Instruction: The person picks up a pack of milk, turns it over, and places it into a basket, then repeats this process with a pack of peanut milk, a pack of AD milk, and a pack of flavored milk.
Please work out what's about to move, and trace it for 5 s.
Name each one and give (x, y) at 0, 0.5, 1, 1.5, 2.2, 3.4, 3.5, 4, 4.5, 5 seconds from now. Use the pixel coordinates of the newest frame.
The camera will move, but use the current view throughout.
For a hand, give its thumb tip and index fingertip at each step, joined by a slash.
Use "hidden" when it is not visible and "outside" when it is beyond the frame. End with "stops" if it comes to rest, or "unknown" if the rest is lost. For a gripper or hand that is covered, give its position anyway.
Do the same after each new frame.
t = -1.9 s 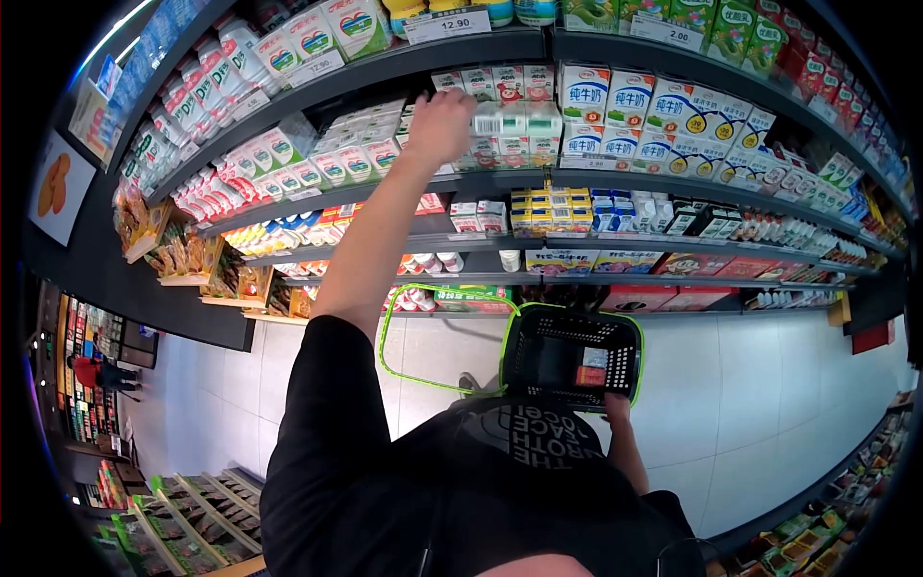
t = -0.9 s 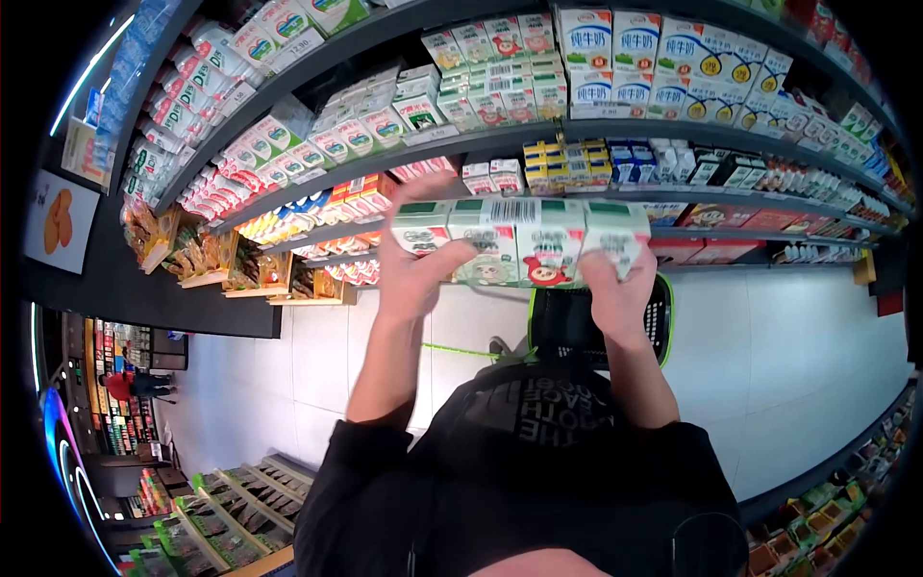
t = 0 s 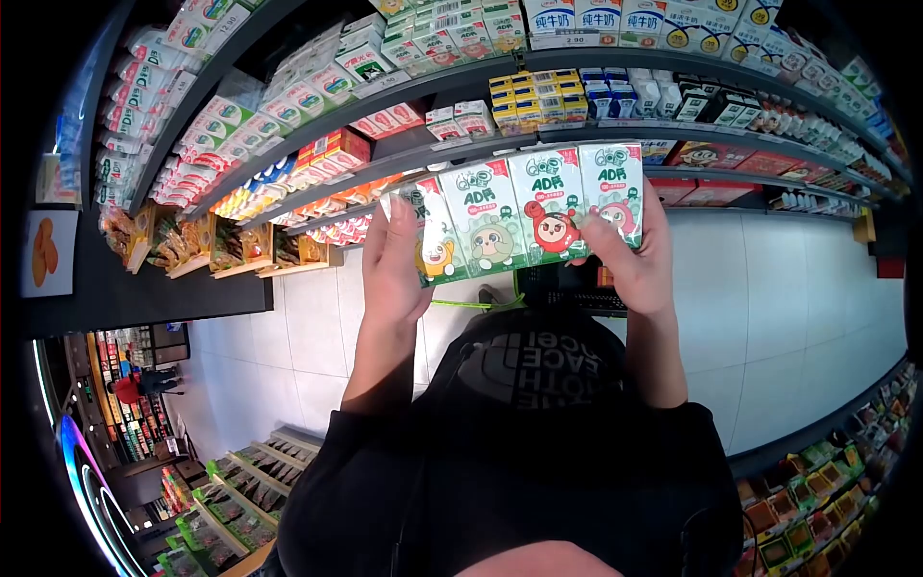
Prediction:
green and white AD milk four-pack: (519, 211) (487, 207) (423, 214) (394, 218) (381, 202) (340, 210) (350, 209) (422, 222) (421, 251) (449, 303)
left hand: (391, 198)/(421, 181) (348, 199)/(396, 177) (298, 222)/(348, 199) (346, 245)/(331, 192) (329, 250)/(302, 188) (293, 224)/(295, 200) (306, 224)/(303, 199) (436, 266)/(388, 182) (461, 301)/(429, 204) (346, 331)/(402, 222)
right hand: (589, 214)/(593, 166) (610, 178)/(570, 160) (554, 159)/(501, 161) (511, 167)/(473, 153) (498, 152)/(475, 135) (414, 182)/(424, 154) (430, 178)/(432, 152) (457, 216)/(472, 168) (461, 316)/(459, 242) (509, 357)/(562, 243)

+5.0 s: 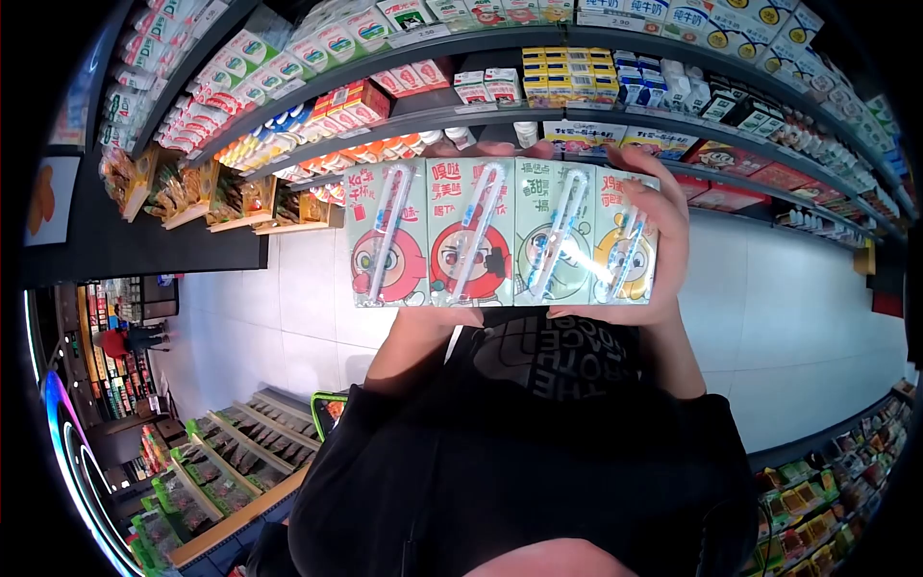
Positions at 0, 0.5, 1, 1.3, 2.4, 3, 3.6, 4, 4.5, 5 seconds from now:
green and white AD milk four-pack: (505, 232) (514, 256) (495, 282) (494, 293) (520, 274) (517, 180) (573, 257) (614, 234) (619, 229) (618, 227)
left hand: (383, 250)/(463, 140) (454, 333)/(483, 166) (424, 353)/(440, 167) (441, 386)/(435, 180) (406, 257)/(473, 187) (577, 250)/(548, 192) (557, 263)/(554, 240) (530, 287)/(530, 258) (488, 283)/(485, 259) (486, 274)/(480, 248)
right hand: (551, 306)/(625, 187) (558, 328)/(603, 245) (549, 343)/(621, 223) (549, 352)/(595, 263) (568, 331)/(628, 222) (597, 249)/(552, 217) (588, 274)/(588, 240) (619, 246)/(612, 231) (618, 231)/(616, 225) (614, 254)/(621, 241)

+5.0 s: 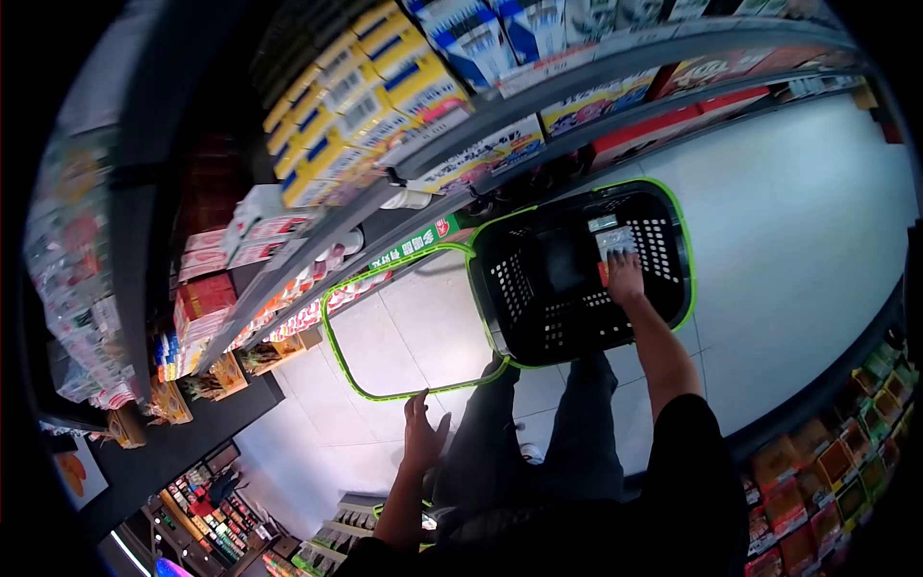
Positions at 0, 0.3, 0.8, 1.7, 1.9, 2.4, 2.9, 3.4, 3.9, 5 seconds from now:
yellow cartoon pony milk four-pack: (332, 87) (332, 87) (332, 87) (337, 120) (267, 168) outside outside outside outside outside
left hand: (449, 418)/(426, 391) (421, 426)/(397, 403) (379, 429)/(385, 420) (384, 448)/(392, 441) (362, 438)/(361, 419) outside/(206, 575) outside outside unknown
right hand: (611, 275)/(613, 251) (651, 378)/(652, 360) (551, 360)/(562, 338) (345, 172)/(319, 132) (273, 254)/(240, 213) outside unknown

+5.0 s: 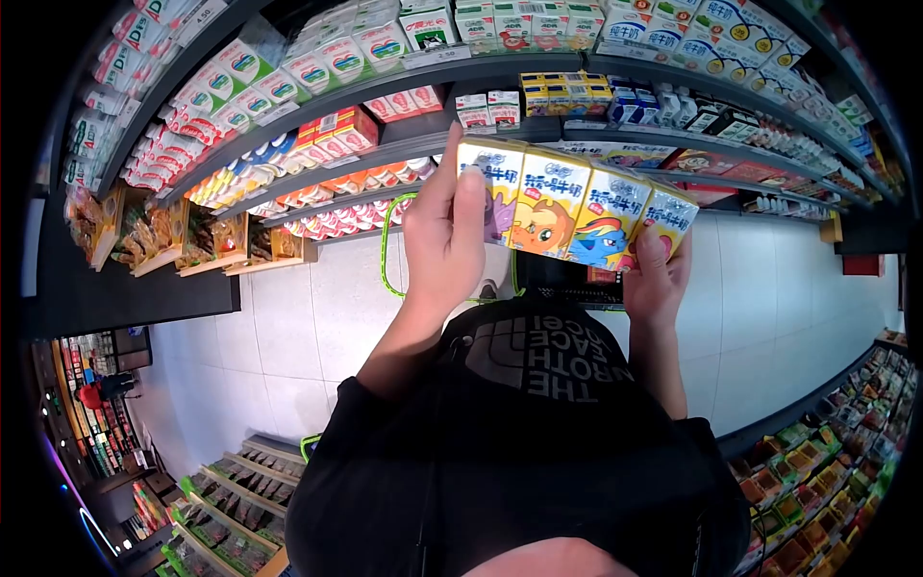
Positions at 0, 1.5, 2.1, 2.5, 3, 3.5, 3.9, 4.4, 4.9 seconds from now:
yellow cartoon pony milk four-pack: (580, 208) (584, 205) (571, 216) (571, 215) (577, 209) (573, 198) (573, 204) (563, 229) (507, 220)
left hand: (469, 175)/(462, 142) (464, 195)/(483, 222) (450, 212)/(468, 235) (453, 214)/(462, 178) (462, 207)/(483, 188) (456, 196)/(485, 206) (504, 206)/(465, 152) (556, 268)/(546, 184) (513, 276)/(513, 165)
right hand: (649, 227)/(653, 192) (659, 222)/(652, 194) (647, 232)/(643, 200) (647, 228)/(639, 201) (649, 221)/(637, 199) (647, 208)/(637, 184) (639, 215)/(638, 189) (590, 245)/(617, 192) (560, 289)/(601, 200)

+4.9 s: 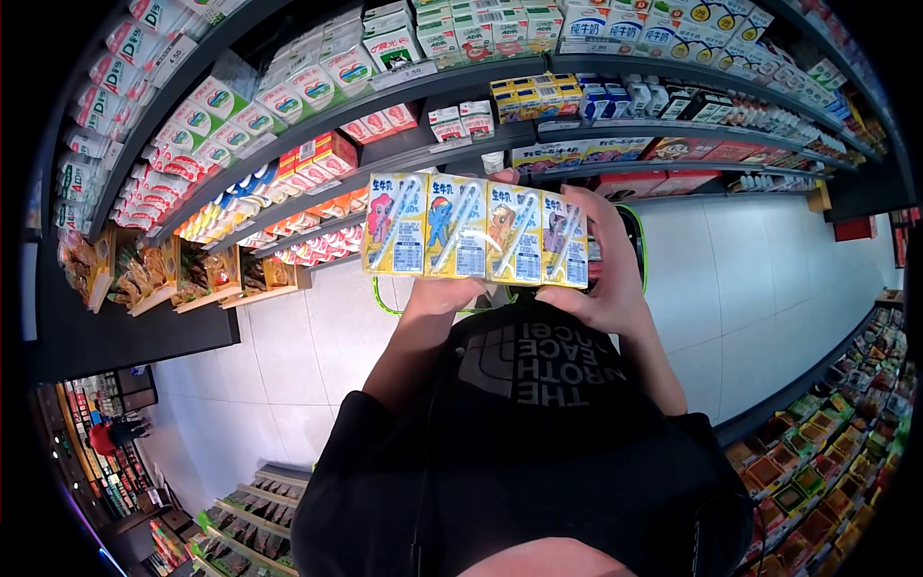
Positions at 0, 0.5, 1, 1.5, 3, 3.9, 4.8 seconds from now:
yellow cartoon pony milk four-pack: (480, 229) (484, 239) (487, 233) (485, 238) (468, 237) (536, 225) (526, 234)
left hand: (489, 283)/(481, 175) (499, 302)/(485, 174) (498, 294)/(483, 170) (489, 297)/(491, 184) (504, 300)/(488, 204) (481, 236)/(471, 167) (467, 232)/(476, 189)
right hand: (540, 291)/(571, 199) (541, 307)/(595, 187) (543, 303)/(602, 182) (542, 305)/(605, 183) (526, 298)/(564, 190) (616, 219)/(590, 198) (626, 202)/(583, 186)

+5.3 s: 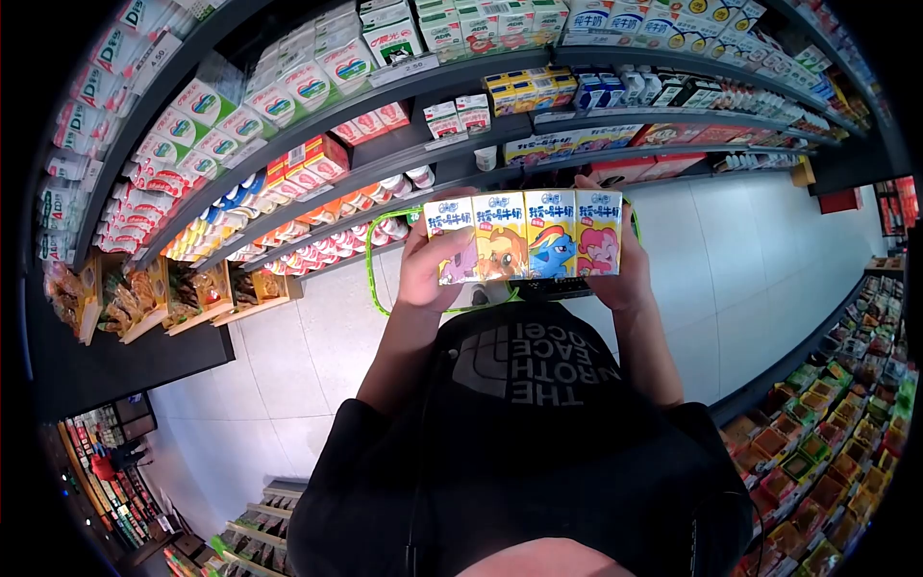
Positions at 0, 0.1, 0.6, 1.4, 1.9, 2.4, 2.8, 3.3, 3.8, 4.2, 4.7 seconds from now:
yellow cartoon pony milk four-pack: (525, 235) (512, 236) (483, 240) (543, 277) (608, 279) (595, 269) stops
left hand: (464, 234)/(472, 192) (450, 235)/(462, 196) (414, 216)/(440, 193) (486, 252)/(492, 255) (556, 314)/(543, 308) (523, 342)/(510, 338) (525, 350)/(514, 348) (523, 349)/(513, 346) (520, 352)/(509, 350) (505, 361)/(493, 357) (433, 333)/(419, 336)
right hand: (631, 201)/(579, 179) (623, 210)/(573, 183) (599, 246)/(546, 205) (564, 296)/(554, 265) (617, 287)/(605, 274) (595, 273)/(585, 266) (582, 276)/(579, 272) (582, 274)/(586, 271) (582, 277)/(585, 276) (602, 273)/(604, 273) (619, 318)/(623, 319)

